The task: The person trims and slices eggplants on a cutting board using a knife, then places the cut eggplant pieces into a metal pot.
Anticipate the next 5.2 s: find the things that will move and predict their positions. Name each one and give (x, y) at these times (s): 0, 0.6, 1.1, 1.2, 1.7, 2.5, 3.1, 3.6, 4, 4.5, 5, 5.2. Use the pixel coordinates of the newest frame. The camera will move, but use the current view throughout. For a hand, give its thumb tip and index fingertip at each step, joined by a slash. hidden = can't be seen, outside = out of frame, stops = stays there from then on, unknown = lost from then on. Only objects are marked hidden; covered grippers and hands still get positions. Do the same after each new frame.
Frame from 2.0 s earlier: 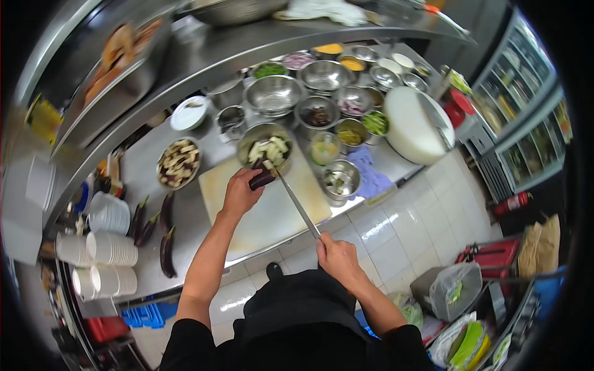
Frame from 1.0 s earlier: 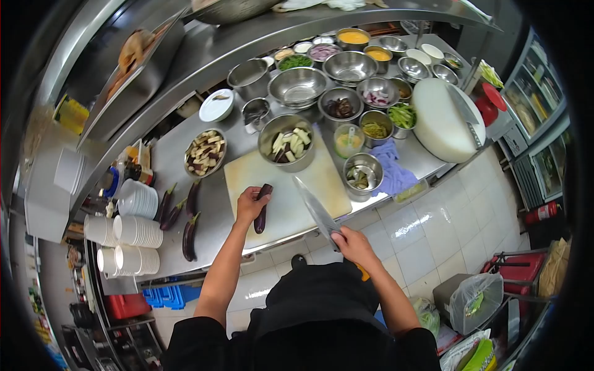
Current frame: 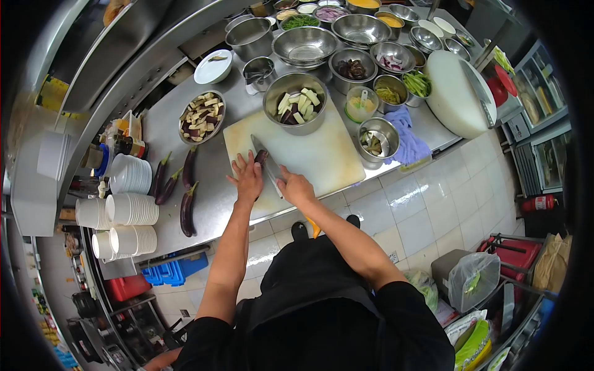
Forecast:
large knife with orange handle: (276, 176) (275, 182) (276, 203) (276, 202) (282, 245) (277, 145) (273, 162) (272, 174) (273, 191) (272, 203) (294, 231) (310, 217)
left hand: (257, 165)/(250, 152) (255, 174)/(245, 161) (254, 172)/(243, 158) (255, 169)/(241, 156) (259, 164)/(250, 157) (261, 167)/(253, 161) (260, 168)/(253, 162) (258, 179)/(249, 170) (256, 180)/(247, 167) (263, 174)/(250, 163) (253, 173)/(246, 168) (243, 172)/(239, 169)
right hand: (278, 182)/(282, 167) (280, 188)/(282, 173) (279, 209)/(282, 191) (281, 208)/(283, 191) (290, 243)/(285, 225) (281, 152)/(286, 139) (275, 170)/(280, 156) (276, 178)/(279, 164) (274, 196)/(278, 179) (274, 208)/(276, 193) (307, 243)/(304, 223) (319, 230)/(318, 209)

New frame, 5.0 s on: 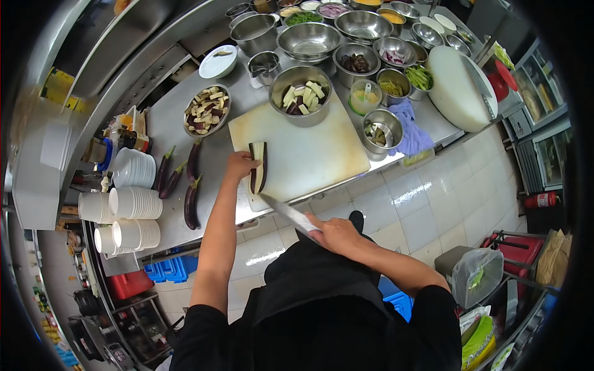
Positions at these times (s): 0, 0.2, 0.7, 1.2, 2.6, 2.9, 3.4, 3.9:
large knife with orange handle: (300, 220) (316, 206) (324, 163) (315, 167) (288, 193) (287, 191) (328, 210) (303, 196)
long purple eggplant: (258, 168) (259, 169) (281, 165) (276, 166) (271, 169) (271, 169) (278, 159) (277, 148)
left hand: (259, 164)/(251, 160) (248, 163)/(244, 161) (287, 176)/(280, 152) (282, 181)/(271, 153) (269, 187)/(262, 172) (269, 185)/(262, 173) (274, 153)/(261, 140) (289, 149)/(279, 135)
right hand: (314, 233)/(310, 212) (325, 219)/(324, 198) (337, 177)/(339, 174) (330, 181)/(330, 177) (306, 210)/(307, 205) (302, 208)/(303, 204) (335, 221)/(337, 221) (303, 198)/(306, 201)

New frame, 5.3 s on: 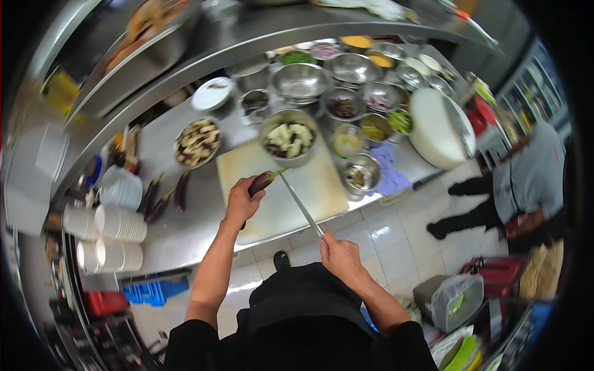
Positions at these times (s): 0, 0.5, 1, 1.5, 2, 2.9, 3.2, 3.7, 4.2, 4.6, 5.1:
large knife with orange handle: (309, 219) (372, 217) (346, 218) (286, 197) (275, 191) (271, 217) (270, 220) (302, 248) (276, 185) (272, 181) (267, 194)
long purple eggplant: (254, 188) (335, 173) (273, 196) (254, 199) (255, 199) (254, 193) (257, 193) (249, 196) stops
left hand: (261, 193)/(257, 178) (340, 181)/(339, 167) (289, 190)/(283, 180) (258, 189)/(249, 178) (256, 189)/(246, 177) (250, 198)/(238, 185) (261, 191)/(247, 175) (257, 192)/(249, 185) (256, 194)/(250, 187) (255, 194)/(249, 187) (251, 199)/(243, 187)
right hand: (324, 241)/(329, 241) (375, 237)/(378, 236) (352, 231)/(358, 231) (286, 200)/(290, 188) (277, 194)/(282, 183) (274, 223)/(275, 208) (277, 229)/(277, 215) (312, 257)/(310, 239) (278, 189)/(284, 177) (273, 187)/(280, 175) (271, 202)/(276, 188)

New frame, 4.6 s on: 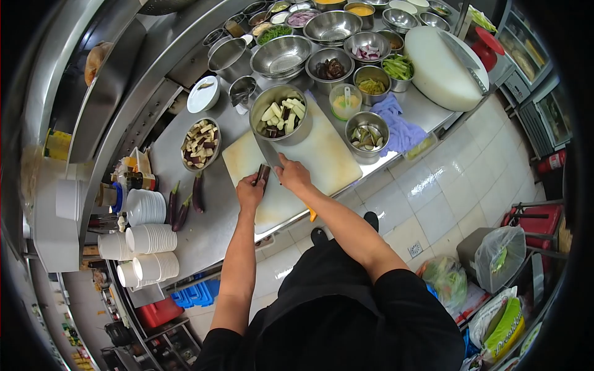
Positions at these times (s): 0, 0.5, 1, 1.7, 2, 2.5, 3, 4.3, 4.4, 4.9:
large knife with orange handle: (275, 163) (272, 178) (273, 188) (274, 192) (272, 198) (277, 216) (292, 249) (321, 213) (323, 206) (325, 192)
long purple eggplant: (260, 181) (260, 184) (258, 189) (258, 180) (258, 180) (257, 181) (254, 182) (253, 180) (255, 180) (276, 186)
left hand: (262, 180)/(255, 174) (260, 186)/(250, 176) (259, 197)/(251, 189) (257, 187)/(250, 177) unknown
right hand: (277, 169)/(282, 156) (278, 185)/(281, 170) (277, 193)/(279, 176) (276, 195)/(278, 179) (276, 207)/(279, 189) (277, 220)/(279, 202) (294, 254)/(291, 237) (324, 227)/(329, 213) (328, 219)/(333, 204) (339, 208)/(337, 198)

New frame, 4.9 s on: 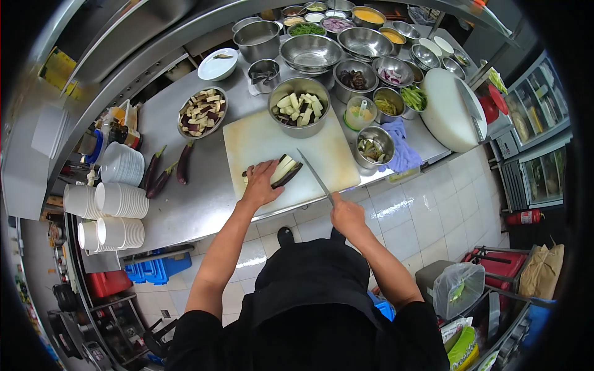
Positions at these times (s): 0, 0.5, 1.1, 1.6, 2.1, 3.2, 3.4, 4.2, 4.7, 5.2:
large knife with orange handle: (326, 190) (316, 192) (293, 183) (285, 206) (284, 199) (329, 175) (351, 196) (327, 201) (377, 192) (365, 188)
long purple eggplant: (278, 173) (273, 175) (273, 174) (270, 179) (269, 175) (301, 103) hidden hidden hidden hidden
long purple eggplant: (183, 164) (183, 164) (183, 164) (183, 164) (183, 164) (183, 164) (183, 164) (233, 169) (340, 140) (295, 160)
left hand: (280, 189)/(277, 161) (274, 189)/(272, 164) (276, 190)/(273, 172) (262, 196)/(259, 180) (257, 188)/(253, 174) (301, 97)/(290, 86) (249, 106)/(242, 99) (239, 171)/(236, 161) (346, 146)/(345, 137) (307, 158)/(304, 147)
right hand: (337, 209)/(336, 198) (330, 211)/(329, 201) (309, 202)/(309, 196) (302, 229)/(304, 221) (299, 219)/(301, 210) (329, 187)/(336, 190) (353, 216)/(358, 214) (335, 221)/(342, 219) (382, 214)/(385, 212) (369, 203)/(375, 203)

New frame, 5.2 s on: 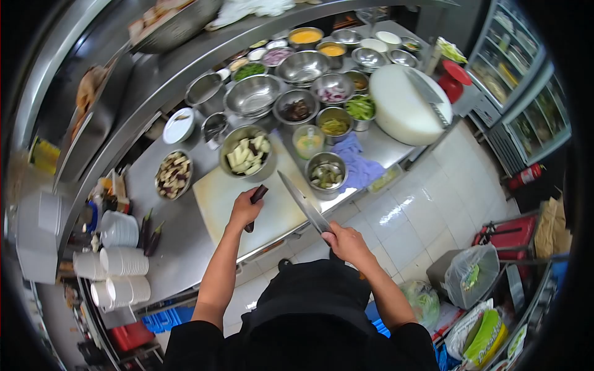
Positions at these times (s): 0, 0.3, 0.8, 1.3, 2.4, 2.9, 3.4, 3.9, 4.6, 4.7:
large knife with orange handle: (316, 218) (266, 222) (245, 207) (242, 236) (274, 247) (242, 206) (239, 212) (239, 222) (236, 246) (236, 244)
long purple eggplant: (252, 205) (223, 221) (225, 219) (226, 218) (222, 224) (224, 218) (225, 217) (222, 223) stops
left hand: (262, 201)/(259, 190) (232, 215)/(226, 205) (228, 212)/(223, 204) (226, 212)/(213, 202) (226, 215)/(223, 212) (226, 214)/(223, 211) (226, 214)/(223, 212) (224, 229)/(217, 223) (221, 223)/(208, 214) (224, 220)/(213, 212)
right hand: (321, 232)/(330, 229) (268, 226)/(269, 213) (245, 215)/(250, 201) (244, 240)/(245, 223) (279, 258)/(277, 240) (245, 212)/(248, 197) (241, 221)/(245, 206) (240, 228)/(243, 213) (239, 251)/(241, 236) (240, 252)/(241, 237)

